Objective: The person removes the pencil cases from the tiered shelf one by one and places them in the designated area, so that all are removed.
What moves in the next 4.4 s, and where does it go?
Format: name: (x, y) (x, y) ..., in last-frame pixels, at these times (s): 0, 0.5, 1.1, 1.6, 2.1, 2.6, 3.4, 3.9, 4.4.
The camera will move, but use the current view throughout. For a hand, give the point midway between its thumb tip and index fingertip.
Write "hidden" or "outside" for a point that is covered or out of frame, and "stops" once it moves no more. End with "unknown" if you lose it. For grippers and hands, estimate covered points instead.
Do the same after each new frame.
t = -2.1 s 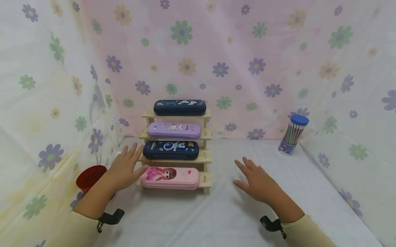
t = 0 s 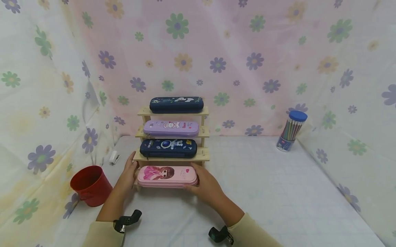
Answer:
pink pencil case with girl picture: (168, 176) (169, 176) (175, 177) (187, 182) (204, 183) (225, 178) (238, 169) (243, 161) (246, 156)
right hand: (189, 175) (192, 175) (197, 174) (209, 175) (228, 175) (247, 172) (260, 166) (264, 159) (267, 154)

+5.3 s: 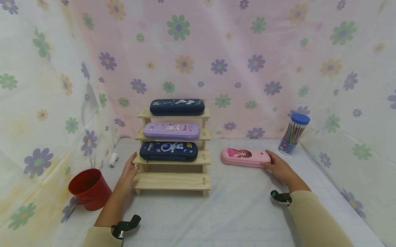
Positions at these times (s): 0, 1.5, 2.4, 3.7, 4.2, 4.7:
navy astronaut pencil case: (168, 150) (168, 150) (168, 150) (170, 151) (174, 151) (180, 151)
right hand: (268, 156) (234, 153) (199, 151) (192, 152) (196, 153) (201, 152)

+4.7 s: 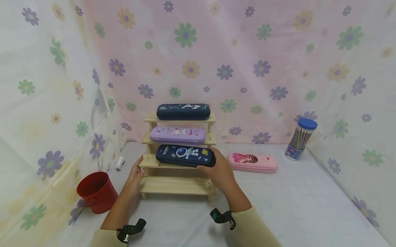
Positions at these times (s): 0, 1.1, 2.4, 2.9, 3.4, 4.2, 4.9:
navy astronaut pencil case: (186, 155) (207, 164) (249, 168) (256, 173) stops
right hand: (207, 156) (232, 166) (272, 172) (279, 176) (277, 178) (281, 176) (280, 176)

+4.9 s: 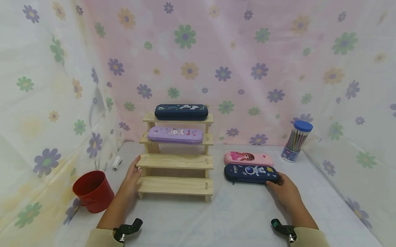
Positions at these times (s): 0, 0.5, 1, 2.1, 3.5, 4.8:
purple cartoon pencil case: (176, 134) (176, 134) (176, 134) (175, 135) (182, 139) (199, 164)
right hand: (276, 177) (274, 164) (222, 146) (196, 134) (203, 141) (222, 167)

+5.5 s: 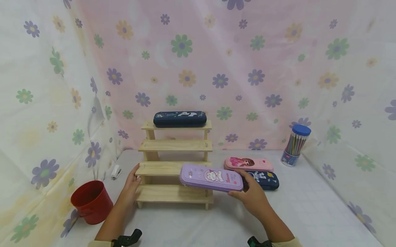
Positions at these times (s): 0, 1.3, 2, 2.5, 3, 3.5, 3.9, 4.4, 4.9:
purple cartoon pencil case: (212, 178) (243, 190) (253, 196) stops
right hand: (235, 180) (265, 191) (275, 197) (278, 196) (281, 196) (281, 196) (280, 197) (280, 197) (276, 193)

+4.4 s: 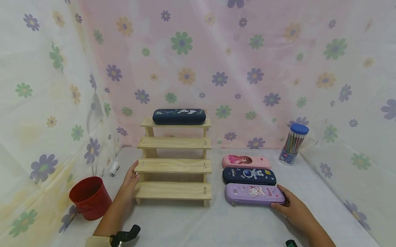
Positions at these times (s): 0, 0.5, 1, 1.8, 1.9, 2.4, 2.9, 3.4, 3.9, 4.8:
purple cartoon pencil case: (254, 194) (253, 192) (245, 189) stops
dark teal panda pencil case: (179, 117) (179, 117) (179, 117) (179, 117) (179, 117) (179, 117) (179, 117) (179, 117) (180, 118) (187, 123)
right hand: (277, 194) (274, 191) (252, 178) (222, 144) (220, 139) (209, 119) (196, 111) (197, 114) (198, 116) (205, 121)

